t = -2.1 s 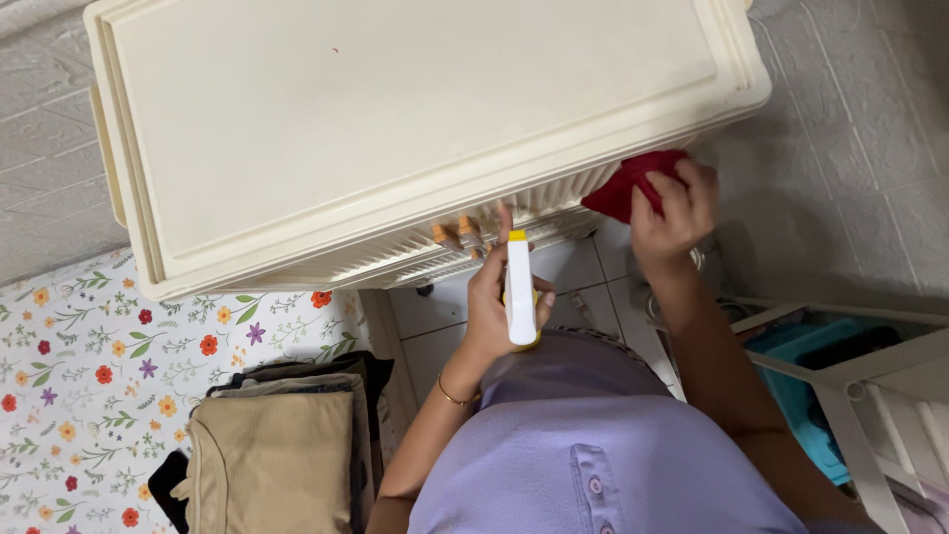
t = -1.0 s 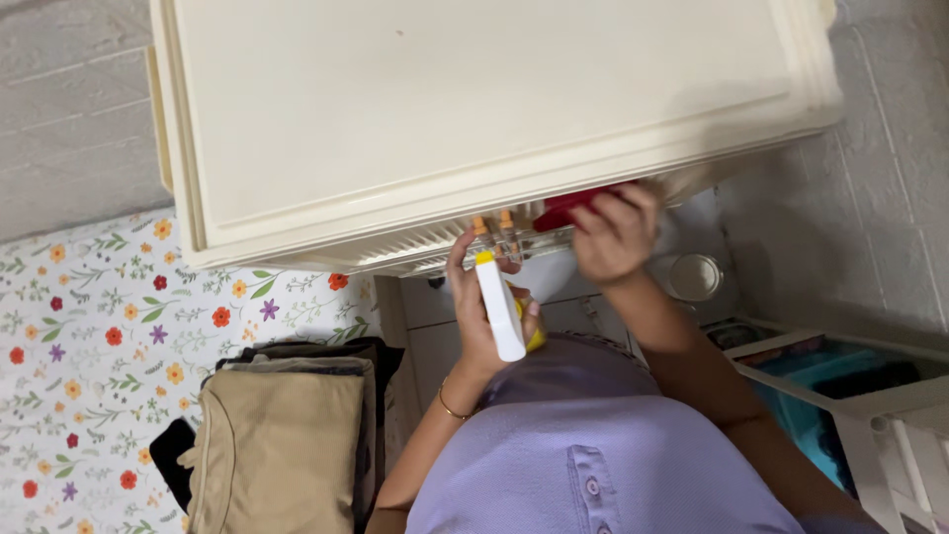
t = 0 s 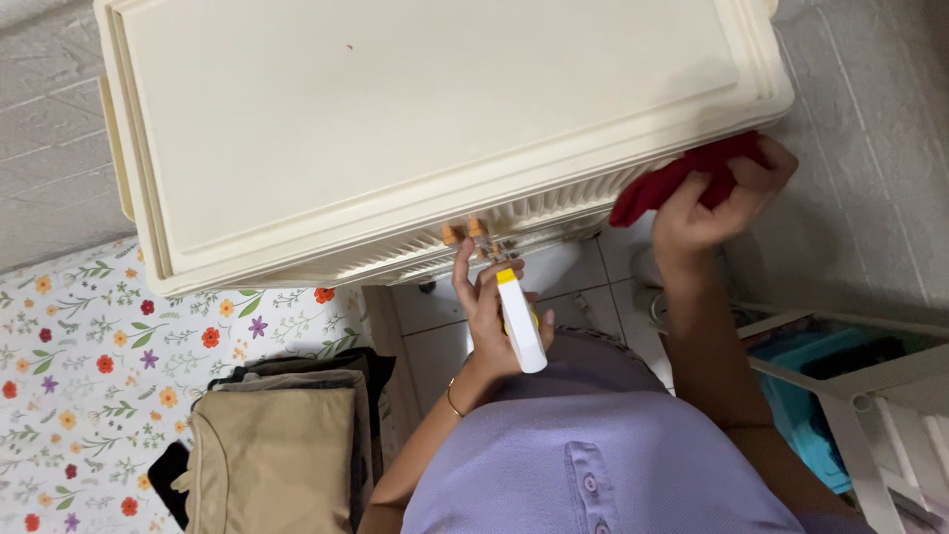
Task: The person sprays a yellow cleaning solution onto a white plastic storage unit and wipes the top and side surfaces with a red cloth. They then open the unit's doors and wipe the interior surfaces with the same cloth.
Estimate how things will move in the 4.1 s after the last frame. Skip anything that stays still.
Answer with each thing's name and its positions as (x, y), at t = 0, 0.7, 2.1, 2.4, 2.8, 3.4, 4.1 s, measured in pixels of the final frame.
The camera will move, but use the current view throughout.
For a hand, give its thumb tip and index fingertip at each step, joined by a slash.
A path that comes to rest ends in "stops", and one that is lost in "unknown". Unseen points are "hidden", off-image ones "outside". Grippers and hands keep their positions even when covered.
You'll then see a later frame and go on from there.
red cloth: (682, 175) (649, 203) (722, 149) (681, 157) (646, 185) (670, 178) (556, 233)
left hand: (546, 307)/(516, 269) (546, 306)/(520, 274) (540, 303)/(519, 283) (540, 299)/(518, 274) (540, 300)/(519, 270) (538, 308)/(519, 285) (538, 325)/(519, 292)
right hand: (710, 170)/(726, 158) (673, 190)/(675, 186) (713, 173)/(770, 138) (650, 160)/(716, 133) (632, 183)/(693, 162) (653, 184)/(715, 159) (524, 247)/(547, 241)

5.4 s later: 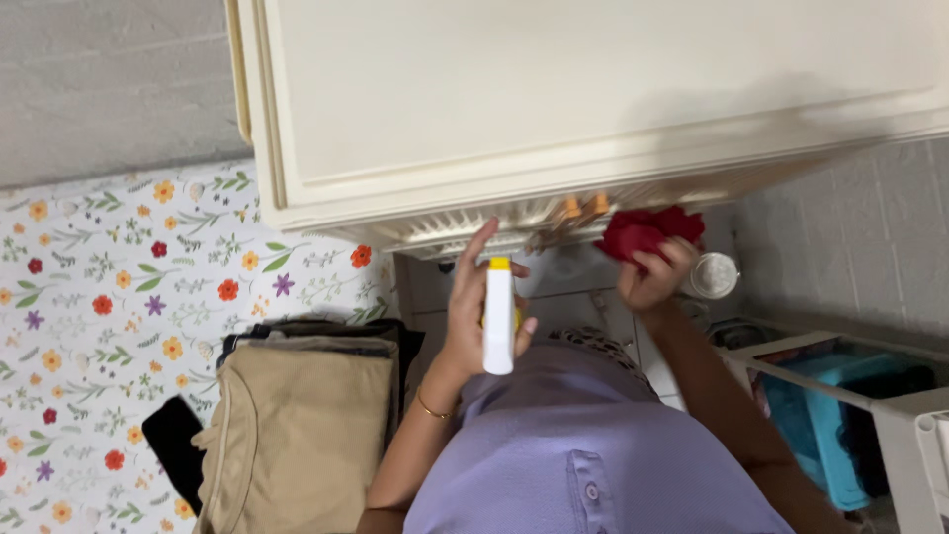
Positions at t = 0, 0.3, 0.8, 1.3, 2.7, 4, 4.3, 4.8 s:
yellow spray bottle with white trigger: (498, 317) (458, 323) (447, 328) (467, 352) (564, 300) (643, 368) (631, 381) (592, 368)
red cloth: (648, 233) (643, 217) (568, 236) (471, 243) (600, 233) (699, 368) (684, 400) (706, 349)
cream ribbed cabinet door: (697, 188) (697, 188) (697, 188) (697, 188) (701, 172) (763, 197) (776, 217) (855, 224)
left hand: (537, 315)/(520, 286) (490, 316)/(473, 276) (478, 323)/(460, 285) (495, 341)/(474, 309) (592, 277)/(568, 234) (668, 384)/(667, 317) (650, 401)/(657, 332) (615, 394)/(619, 318)
right hand: (636, 251)/(640, 249) (610, 237)/(597, 234) (560, 244)/(541, 239) (465, 260)/(444, 256) (573, 210)/(598, 194) (672, 327)/(679, 306) (637, 369)/(644, 300) (715, 312)/(808, 278)

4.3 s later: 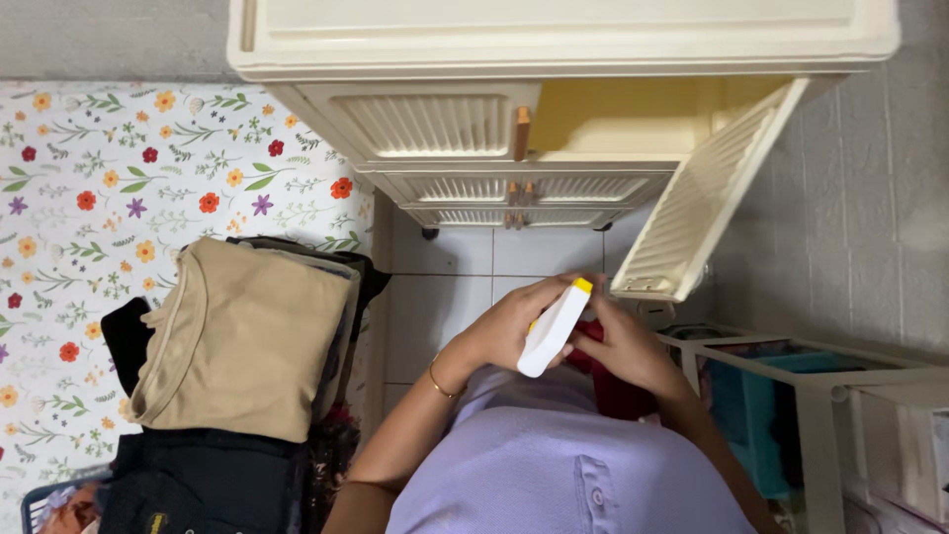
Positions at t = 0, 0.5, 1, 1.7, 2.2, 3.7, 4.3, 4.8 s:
yellow spray bottle with white trigger: (555, 329) (521, 310) (514, 300) (565, 308) (562, 311) (514, 251) (425, 239) (509, 241)
red cloth: (608, 371) (639, 331) (566, 220) (543, 192) (519, 255) (607, 262) (568, 224) (630, 223)
cream ribbed cabinet door: (707, 193) (778, 215) (731, 207) stops
cream ribbed cabinet door: (427, 123) (427, 123) (427, 123) (449, 116) (428, 156) (299, 208) stops
left hand: (569, 352)/(586, 286) (537, 337)/(555, 269) (540, 320)/(539, 252) (591, 338)/(580, 280) (595, 334)/(583, 272) (547, 219)/(532, 202) (458, 208)/(432, 189) (540, 245)/(535, 204)
right hand: (571, 336)/(591, 274) (654, 298)/(741, 276) (576, 183)/(587, 131) (537, 147)/(548, 125) (510, 260)/(507, 244) (639, 221)/(629, 212) (615, 177)/(596, 166) (628, 215)/(655, 170)

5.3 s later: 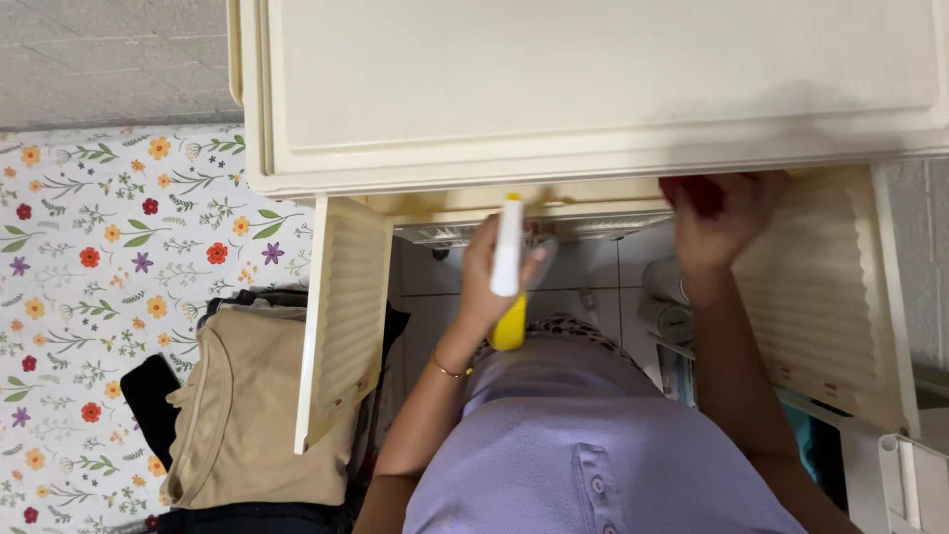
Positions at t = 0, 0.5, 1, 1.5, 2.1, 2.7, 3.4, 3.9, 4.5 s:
yellow spray bottle with white trigger: (507, 279) (476, 276) (473, 273) (470, 273) (469, 268) stops
red cloth: (694, 193) (623, 199) (576, 203) (572, 198) (566, 191) (676, 187) hidden hidden hidden
left hand: (545, 250)/(525, 218) (497, 237)/(478, 211) (489, 230)/(470, 204) stops
right hand: (683, 184)/(706, 161) (617, 156)/(619, 138) (562, 157)/(566, 146) (611, 117)/(621, 108) (555, 156)/(561, 146) (618, 146)/(622, 127) (648, 113)/(658, 94) (594, 101)/(608, 81) (606, 145)/(616, 122)

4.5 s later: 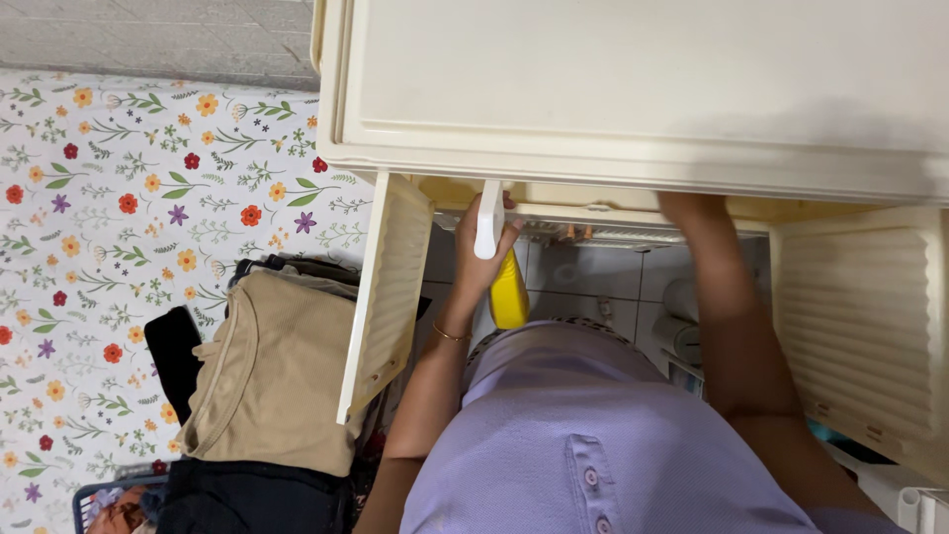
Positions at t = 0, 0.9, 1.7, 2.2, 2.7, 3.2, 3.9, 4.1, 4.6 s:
red cloth: hidden (637, 197) hidden hidden hidden (620, 196) (551, 188) (531, 186) hidden
right hand: (647, 153)/(660, 131) (636, 184)/(650, 161) (627, 145)/(639, 124) (692, 143)/(712, 119) (656, 110)/(681, 84) (623, 192)/(635, 167) (546, 131)/(551, 103) (546, 187)/(541, 167) (563, 95)/(573, 70)

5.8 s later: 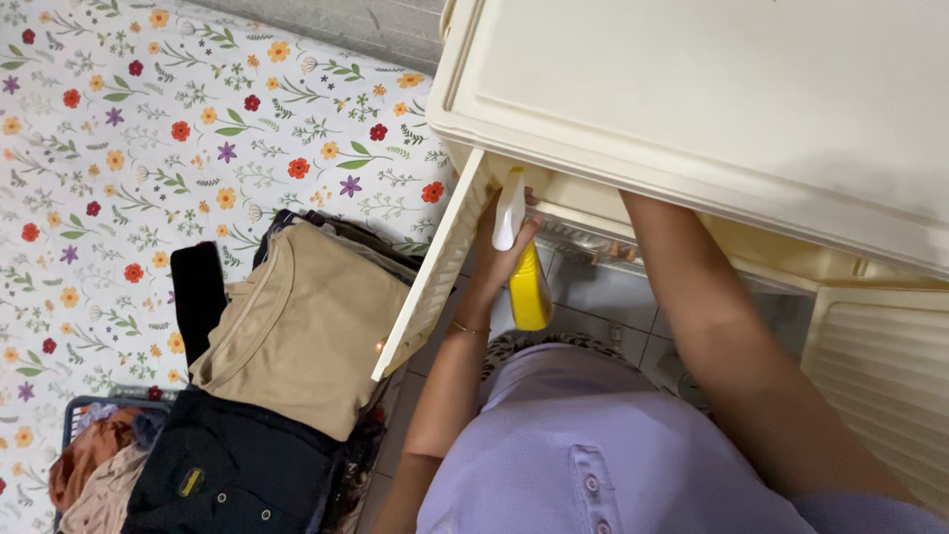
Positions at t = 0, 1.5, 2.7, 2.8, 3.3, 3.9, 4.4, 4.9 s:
red cloth: hidden (530, 184) (506, 166) (504, 172) (503, 169) (506, 161) hidden hidden
left hand: (540, 218)/(528, 191) (553, 233)/(544, 202) stops
right hand: (600, 101)/(609, 79) (556, 195)/(535, 196) (512, 138)/(519, 129) (507, 142)/(515, 140) (499, 137)/(503, 129) (513, 108)/(506, 119) (499, 120)/(499, 108) (566, 80)/(572, 67)

